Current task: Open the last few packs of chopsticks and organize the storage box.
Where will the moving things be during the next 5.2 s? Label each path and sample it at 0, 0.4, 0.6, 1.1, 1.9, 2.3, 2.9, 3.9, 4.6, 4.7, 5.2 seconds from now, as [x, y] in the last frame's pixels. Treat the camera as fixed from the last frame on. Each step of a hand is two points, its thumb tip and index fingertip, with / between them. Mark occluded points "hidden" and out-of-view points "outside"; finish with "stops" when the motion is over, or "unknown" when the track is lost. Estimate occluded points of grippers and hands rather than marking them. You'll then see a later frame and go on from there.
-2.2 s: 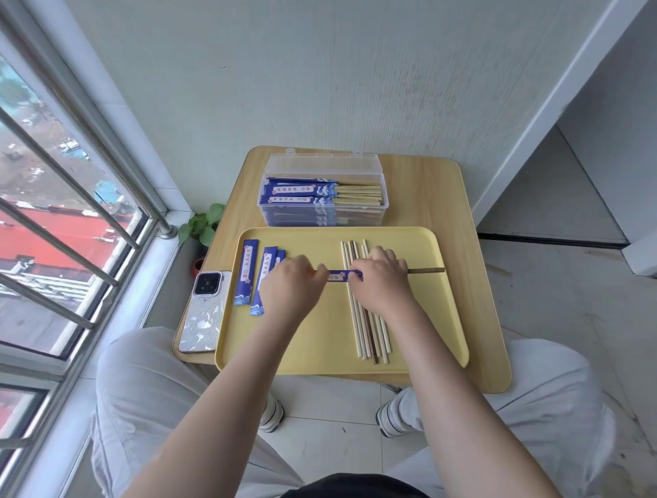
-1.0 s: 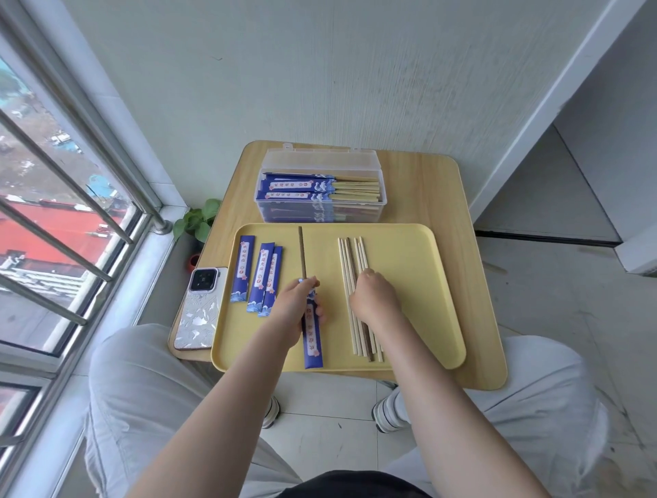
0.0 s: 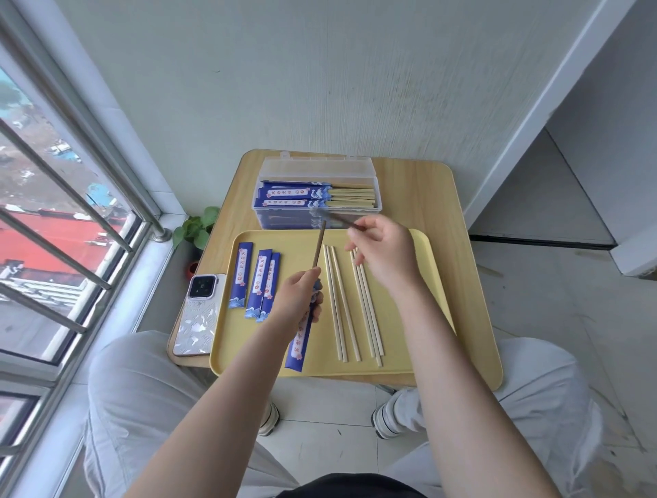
blue paper chopstick sleeve: [304, 329] [305, 328] [309, 327] [309, 326] [307, 190] [295, 182] stops
blue paper chopstick sleeve: [270, 286] [270, 286] [270, 286] [270, 286] [270, 286] [270, 286] [270, 286] [270, 286] [270, 286] [270, 286] [258, 248]
blue paper chopstick sleeve: [259, 282] [259, 282] [259, 282] [259, 282] [259, 282] [259, 282] [259, 282] [259, 282] [259, 282] [259, 282] [260, 258]
dark brown chopstick: [312, 282] [318, 282] [322, 281] [326, 285] [344, 190] [327, 181] [326, 185] [326, 181] hidden hidden hidden
dark brown chopstick: [359, 227] [379, 212] [374, 212] [332, 279] [344, 189] [327, 179] [326, 183] [326, 180] hidden hidden hidden
left hand: [318, 270]/[321, 286] [325, 268]/[325, 293] [330, 268]/[331, 291] [336, 270]/[337, 295] [316, 199]/[300, 175] [311, 202]/[295, 179] [317, 204]/[291, 186] [296, 194]/[283, 178] [302, 190]/[291, 167] [299, 197]/[292, 179] [268, 277]/[268, 274]
right hand: [355, 230]/[351, 229] [376, 210]/[364, 224] [369, 218]/[358, 232] [369, 221]/[371, 198] [397, 191]/[398, 184] [379, 181]/[376, 174] [334, 195]/[349, 181] [332, 195]/[346, 176] [329, 189]/[340, 171] [331, 198]/[333, 196] [346, 286]/[344, 281]

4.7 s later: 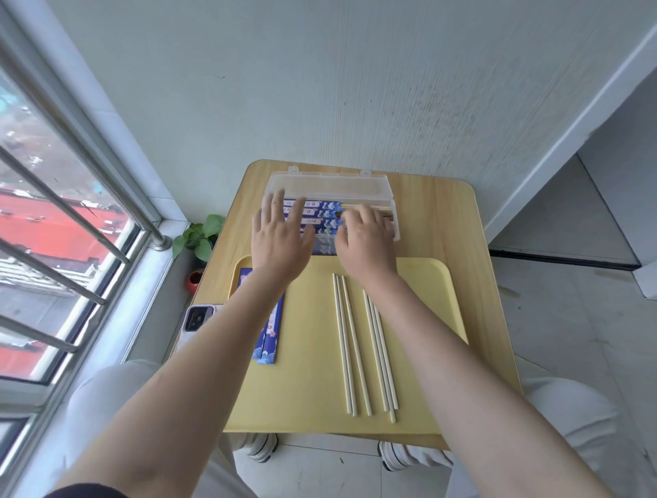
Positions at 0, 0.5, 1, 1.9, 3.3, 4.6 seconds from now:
blue paper chopstick sleeve: [273, 323] [274, 302] [279, 308] [310, 313] [313, 346] [308, 381]
blue paper chopstick sleeve: [261, 339] [261, 300] [218, 332] [229, 322] stops
light bamboo chopstick: [356, 344] [357, 343] [351, 336] [367, 309] [406, 269] [311, 329]
left hand: [308, 224]/[300, 202] [270, 310]/[271, 305] [286, 287]/[275, 308] [309, 301]/[320, 319] [326, 342]/[314, 350] [324, 317]/[326, 334]
right hand: [343, 226]/[346, 223] [356, 325]/[355, 316] [354, 323]/[355, 319] [351, 302]/[346, 310] [398, 265]/[384, 277] [351, 332]/[365, 339]

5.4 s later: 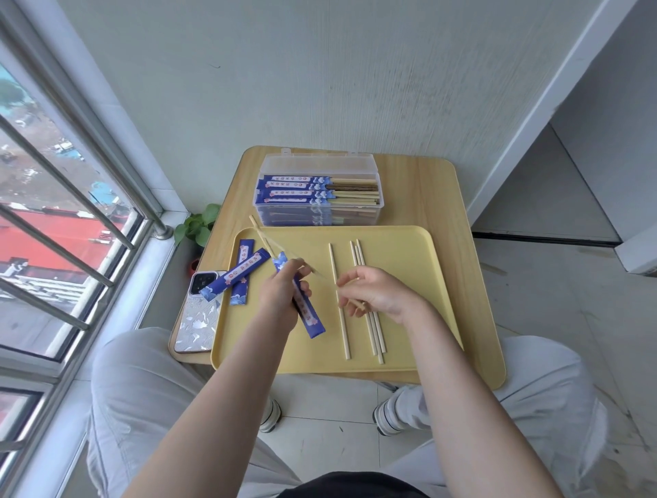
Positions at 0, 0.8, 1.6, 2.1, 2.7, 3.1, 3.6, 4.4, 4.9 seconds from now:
blue paper chopstick sleeve: [299, 295] [299, 286] [311, 284] [317, 288] [306, 183] [296, 185] stops
blue paper chopstick sleeve: [235, 274] [235, 274] [235, 274] [235, 274] [235, 274] [235, 274] [223, 275] [273, 265] [300, 260]
light bamboo chopstick: [283, 267] [308, 272] [321, 273] [324, 279] [340, 184] [326, 182] hidden hidden hidden
light bamboo chopstick: [334, 284] [388, 246] [329, 266] [328, 280] [340, 186] [326, 183] hidden hidden hidden
light bamboo chopstick: [339, 300] [339, 300] [339, 300] [339, 300] [339, 300] [339, 300] [339, 298] [339, 297] [344, 279]
left hand: [305, 263]/[305, 267] [319, 285]/[309, 295] [330, 289]/[318, 295] [337, 292]/[325, 300] [315, 210]/[293, 175] [309, 218]/[291, 181] [268, 264]/[264, 252] [273, 276]/[270, 267] [296, 254]/[289, 252]
right hand: [340, 295]/[339, 286] [400, 244]/[387, 245] [335, 266]/[331, 271] [347, 250]/[348, 259] [372, 185]/[373, 188] [356, 183]/[354, 192] [328, 271]/[340, 274] [332, 282]/[335, 277] [316, 266]/[322, 275]

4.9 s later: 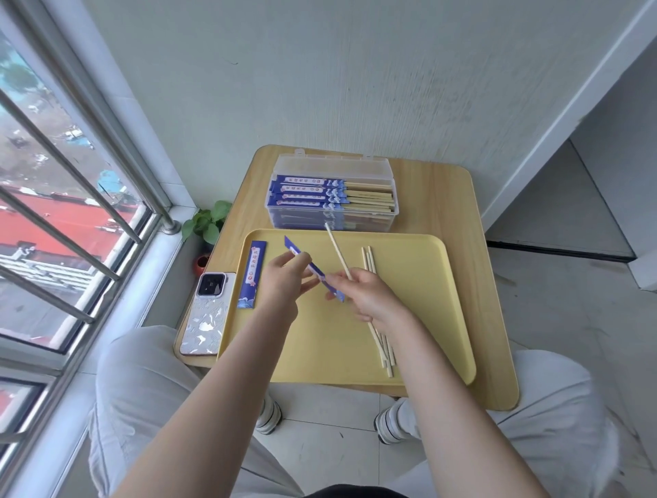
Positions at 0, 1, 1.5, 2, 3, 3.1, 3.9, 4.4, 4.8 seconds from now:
blue paper chopstick sleeve: [314, 269] [334, 270] [326, 284] [310, 294] [324, 318] [324, 318] [321, 305] [306, 319] [322, 286]
light bamboo chopstick: [356, 290] [378, 281] [383, 259] [414, 244] [322, 283] [322, 283] [302, 277] [320, 276] [330, 278]
light bamboo chopstick: [375, 323] [375, 323] [375, 323] [375, 323] [378, 309] [380, 310] [330, 267] [405, 254] [407, 250]
left hand: [308, 260]/[299, 257] [334, 266]/[328, 280] [340, 281]/[328, 285] [340, 282]/[338, 280] [337, 276]/[333, 281] [337, 277]/[333, 283] [322, 261]/[324, 263] [343, 285]/[326, 291] [345, 289]/[328, 296]
right hand: [328, 273]/[333, 282] [379, 273]/[363, 255] [372, 266]/[365, 250] [411, 243]/[400, 249] [381, 307]/[382, 303] [381, 306]/[384, 297] [369, 274]/[370, 267] [413, 250]/[399, 250] [416, 244]/[401, 244]

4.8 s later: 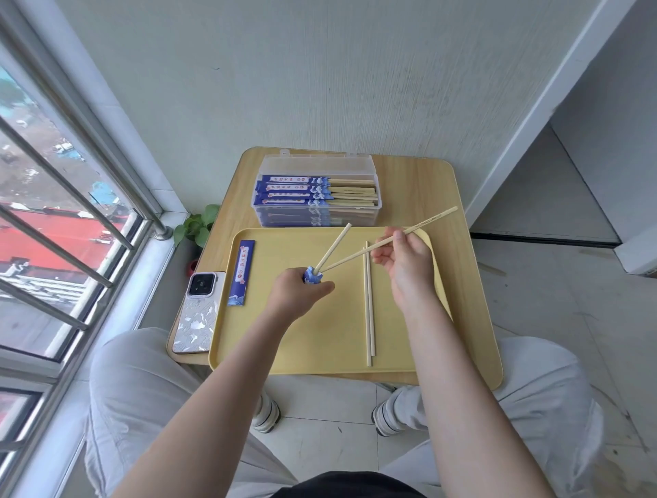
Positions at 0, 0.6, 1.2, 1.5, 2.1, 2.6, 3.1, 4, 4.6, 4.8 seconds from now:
blue paper chopstick sleeve: [308, 279] [316, 283] [311, 243] [307, 182] [298, 182] [294, 187] stops
blue paper chopstick sleeve: [241, 272] [241, 272] [241, 272] [241, 272] [241, 272] [241, 272] [281, 269] [300, 288] [286, 298] [293, 291]
light bamboo chopstick: [315, 271] [324, 273] [317, 241] [338, 181] [324, 179] hidden hidden hidden hidden hidden
light bamboo chopstick: [388, 240] [329, 275] [318, 243] [337, 179] [324, 177] hidden hidden hidden hidden hidden
light bamboo chopstick: [366, 306] [366, 306] [366, 306] [366, 306] [366, 306] [366, 306] [366, 306] [372, 297] [372, 295] [371, 290]
left hand: [332, 282]/[315, 289] [338, 290]/[322, 293] [325, 247]/[308, 242] [324, 194]/[298, 165] [320, 192]/[301, 176] [272, 217]/[266, 210] [276, 275]/[278, 256] [314, 294]/[318, 276] [305, 294]/[303, 284] [304, 290]/[301, 283]
right hand: [398, 235]/[382, 235] [335, 258]/[340, 274] [363, 217]/[354, 221] [391, 181]/[384, 183] [361, 176]/[356, 171] [340, 207]/[338, 210] [360, 278]/[375, 269] [361, 281]/[365, 282] [364, 298]/[359, 291] [365, 291]/[363, 286]

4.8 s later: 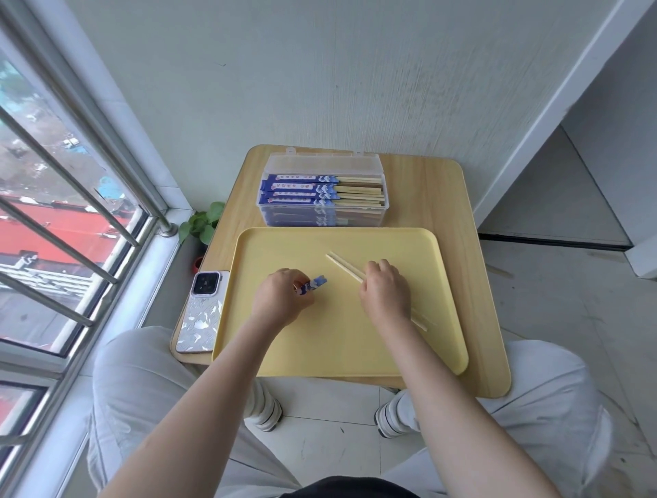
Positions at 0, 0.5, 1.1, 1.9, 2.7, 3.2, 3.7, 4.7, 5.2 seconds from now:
blue paper chopstick sleeve: [298, 291] [287, 276] [299, 262] [303, 297] [304, 318] [313, 309] [325, 273] [305, 175] [304, 176]
light bamboo chopstick: [377, 293] [385, 266] [323, 234] [306, 263] [322, 286] [330, 279] [337, 257] [335, 178] [331, 177]
light bamboo chopstick: [378, 287] [378, 287] [378, 287] [373, 278] [390, 230] [341, 268] [340, 259] [334, 181] [331, 180]
left hand: [309, 291]/[306, 283] [303, 272]/[306, 268] [306, 257]/[308, 251] [301, 269]/[324, 269] [319, 284]/[328, 298] [322, 282]/[331, 292] [325, 266]/[332, 277] [315, 189]/[307, 177] [281, 170]/[268, 170]
right hand: [371, 293]/[369, 288] [379, 280]/[361, 272] [376, 250]/[372, 234] [373, 268]/[360, 260] [381, 233]/[372, 245] [337, 262]/[343, 279] [358, 227]/[358, 247] [387, 171]/[381, 167] [378, 174]/[381, 178]

